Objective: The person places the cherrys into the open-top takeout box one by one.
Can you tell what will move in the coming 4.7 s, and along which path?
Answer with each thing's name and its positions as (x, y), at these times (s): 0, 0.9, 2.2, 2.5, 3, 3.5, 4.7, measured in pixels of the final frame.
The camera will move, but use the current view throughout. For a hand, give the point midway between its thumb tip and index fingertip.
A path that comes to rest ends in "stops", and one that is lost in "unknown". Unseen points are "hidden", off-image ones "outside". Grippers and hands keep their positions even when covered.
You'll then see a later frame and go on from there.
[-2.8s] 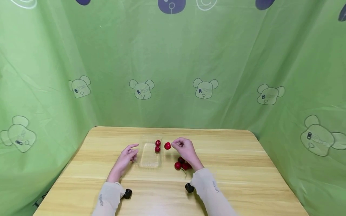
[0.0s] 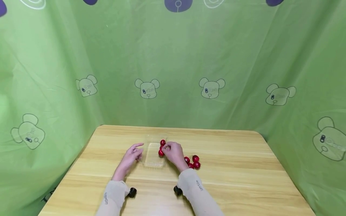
red cherry: (187, 160) (187, 160) (187, 160) (187, 160) (187, 160) (186, 161) (183, 153)
right hand: (171, 148) (171, 148) (192, 143) (196, 145) (201, 150) (198, 155) (198, 153)

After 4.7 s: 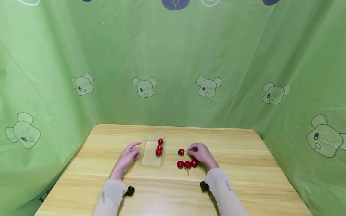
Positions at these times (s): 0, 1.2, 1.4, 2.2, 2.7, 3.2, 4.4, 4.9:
red cherry: (181, 152) (181, 146) (179, 144) (175, 145) (171, 145) (168, 146) (160, 153) (159, 155)
right hand: (195, 151) (195, 145) (194, 143) (189, 144) (186, 144) (182, 145) (173, 149) (171, 151)

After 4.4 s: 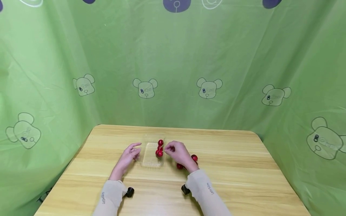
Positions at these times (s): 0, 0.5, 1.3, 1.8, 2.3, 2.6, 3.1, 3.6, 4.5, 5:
right hand: (173, 150) (171, 152) (170, 153) (170, 153) (170, 153) (170, 152) (174, 150) (187, 151) (208, 160) (206, 163)

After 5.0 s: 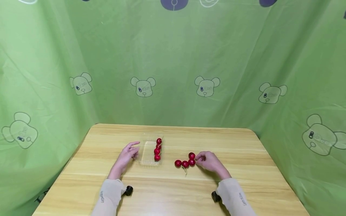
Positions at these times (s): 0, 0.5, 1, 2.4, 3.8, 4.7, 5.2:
red cherry: (192, 156) (192, 155) (192, 156) (187, 146) (171, 141) (159, 138) (156, 139)
right hand: (204, 161) (205, 159) (205, 156) (201, 146) (185, 141) (173, 137) (169, 137)

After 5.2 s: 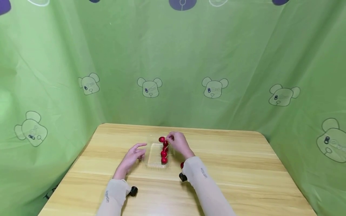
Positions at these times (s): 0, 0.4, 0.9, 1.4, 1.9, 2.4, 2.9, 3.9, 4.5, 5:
right hand: (175, 138) (174, 139) (172, 138) (171, 139) (171, 140) (170, 140) (171, 140) (181, 134) (194, 141) (200, 150)

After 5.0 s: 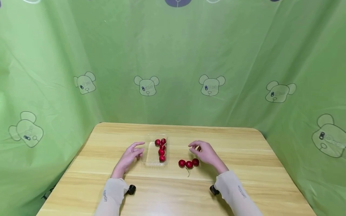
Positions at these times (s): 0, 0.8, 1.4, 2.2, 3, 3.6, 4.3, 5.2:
red cherry: (182, 163) (182, 163) (182, 163) (181, 163) (183, 155) (184, 149) (182, 150) (182, 147)
right hand: (198, 148) (197, 165) (196, 166) (195, 165) (196, 157) (198, 151) (197, 149) (195, 146)

